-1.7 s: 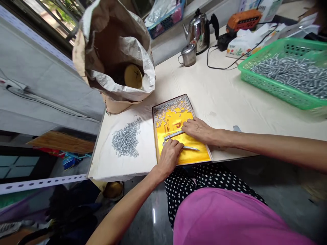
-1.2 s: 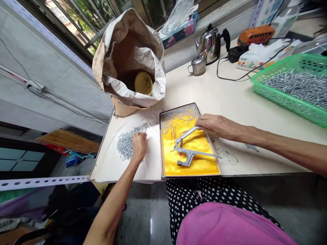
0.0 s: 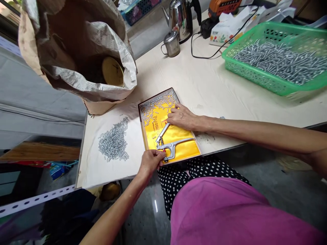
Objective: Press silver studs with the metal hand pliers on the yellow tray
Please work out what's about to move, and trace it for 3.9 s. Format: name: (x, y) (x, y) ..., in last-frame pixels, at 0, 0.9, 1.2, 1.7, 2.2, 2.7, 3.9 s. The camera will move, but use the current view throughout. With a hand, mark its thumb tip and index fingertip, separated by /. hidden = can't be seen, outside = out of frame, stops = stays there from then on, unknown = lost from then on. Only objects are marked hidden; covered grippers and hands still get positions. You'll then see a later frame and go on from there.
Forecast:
left hand: (167, 153)/(165, 159) (167, 150)/(161, 147) (176, 146)/(172, 131) (173, 145)/(171, 136) (160, 154)/(158, 159) (149, 140)/(149, 143) (124, 134)/(127, 134)
right hand: (168, 121)/(168, 123) (177, 144)/(168, 132) (176, 145)/(173, 132) (174, 145)/(172, 136) (172, 144)/(173, 145) (177, 139)/(180, 142) (179, 141)/(179, 144)

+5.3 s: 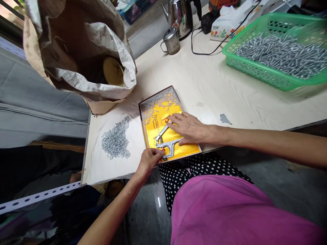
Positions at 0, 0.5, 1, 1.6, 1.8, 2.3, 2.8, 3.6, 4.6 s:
metal hand pliers: (167, 141) (167, 141) (172, 139) (165, 139) (166, 124) (160, 134) (161, 137) (161, 125) (163, 136)
small silver stud: hidden hidden hidden hidden hidden hidden hidden (139, 134) (161, 150)
left hand: (166, 151)/(162, 159) (167, 148)/(162, 141) (173, 142)/(173, 138) (147, 138)/(149, 138) (128, 138)/(131, 138) (124, 133)/(125, 134) (124, 132)/(125, 133) (140, 135)/(140, 135) (166, 148)/(161, 152)
right hand: (176, 143)/(169, 127) (177, 141)/(177, 132) (175, 138)/(177, 137) (175, 141)/(176, 144) (177, 127)/(177, 131) (175, 132)/(173, 137) (175, 137)/(174, 141) (172, 126)/(172, 129) (173, 136)/(173, 139)

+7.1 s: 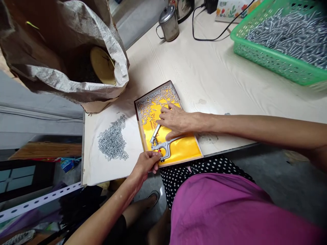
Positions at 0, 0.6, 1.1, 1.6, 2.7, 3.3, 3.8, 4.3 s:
metal hand pliers: (162, 141) (162, 143) (166, 145) (169, 143) (165, 117) (167, 117) (163, 137) (165, 141)
left hand: (166, 152)/(161, 160) (161, 154)/(160, 161) (171, 148)/(163, 131) (168, 146)/(166, 143) (159, 145)/(161, 146) (153, 131)/(154, 127) (119, 133)/(123, 134) (122, 130)/(125, 131)
right hand: (164, 134)/(162, 126) (172, 140)/(164, 131) (170, 140)/(162, 132) (175, 139)/(176, 142) (177, 119)/(177, 122) (184, 122)/(185, 123) (179, 139)/(181, 144) (179, 141)/(180, 147)

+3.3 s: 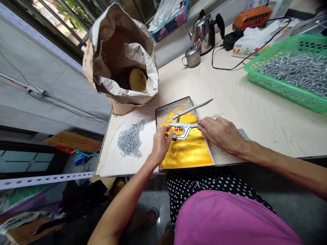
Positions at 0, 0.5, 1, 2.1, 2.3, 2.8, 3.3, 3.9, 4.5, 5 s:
metal hand pliers: (185, 122) (179, 140) (180, 146) (178, 145) (178, 145) (178, 147) (180, 147) (183, 147) (178, 144) (178, 147)
left hand: (169, 134)/(171, 131) (139, 132)/(141, 134) (141, 131)/(143, 132) (175, 155)/(173, 158) (175, 156)/(173, 159) (179, 157)/(173, 161) (183, 155)/(179, 142) (184, 148)/(183, 146) (185, 153)/(187, 152) (139, 143)/(140, 146)
right hand: (199, 128)/(200, 130) (193, 143)/(194, 149) (192, 147)/(192, 153) (193, 148)/(190, 151) (193, 148)/(190, 151) (188, 151)/(181, 132) (189, 150)/(188, 138) (189, 144)/(189, 146) (183, 128)/(183, 130) (188, 151)/(188, 153)

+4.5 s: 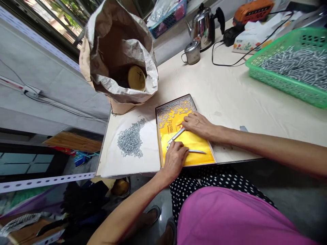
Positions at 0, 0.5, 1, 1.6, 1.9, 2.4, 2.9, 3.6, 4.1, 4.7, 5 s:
small silver stud: hidden hidden (154, 142) (148, 148) (147, 150) (144, 149) (140, 150) (152, 147) (175, 155) stops
left hand: (187, 151)/(189, 150) (140, 143)/(141, 145) (156, 139)/(153, 141) (154, 149)/(151, 151) (151, 152)/(148, 153) (147, 149)/(146, 150) (140, 152)/(143, 151) (153, 149)/(154, 150) (178, 152)/(174, 157) (181, 154)/(175, 159) (179, 154)/(176, 159)
right hand: (184, 126)/(185, 128) (189, 150)/(190, 151) (168, 140)/(168, 138) (151, 146)/(152, 149) (148, 149)/(151, 154) (144, 145)/(145, 150) (164, 144)/(166, 145) (188, 148)/(189, 150) (191, 145)/(190, 149) (191, 145)/(190, 149) (190, 149)/(183, 133)

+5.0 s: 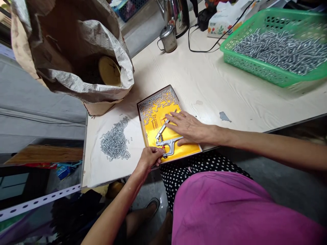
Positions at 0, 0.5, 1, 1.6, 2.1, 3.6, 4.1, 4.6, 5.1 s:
metal hand pliers: (167, 138) (167, 138) (171, 136) (171, 138) (161, 130) (166, 130) (166, 136) stops
small silver stud: hidden hidden hidden hidden hidden (147, 139) (162, 149) stops
left hand: (166, 150)/(163, 156) (165, 150)/(162, 158) (173, 142)/(167, 127) (172, 142)/(171, 135) (129, 144)/(131, 145) (147, 139)/(147, 142) (161, 147)/(160, 152) stops
right hand: (176, 143)/(167, 128) (177, 142)/(171, 125) (176, 139)/(170, 128) (176, 137)/(173, 136) (172, 130)/(172, 134) (178, 131)/(178, 134) (176, 137)/(177, 140) (177, 137)/(177, 141) (178, 138)/(177, 142)

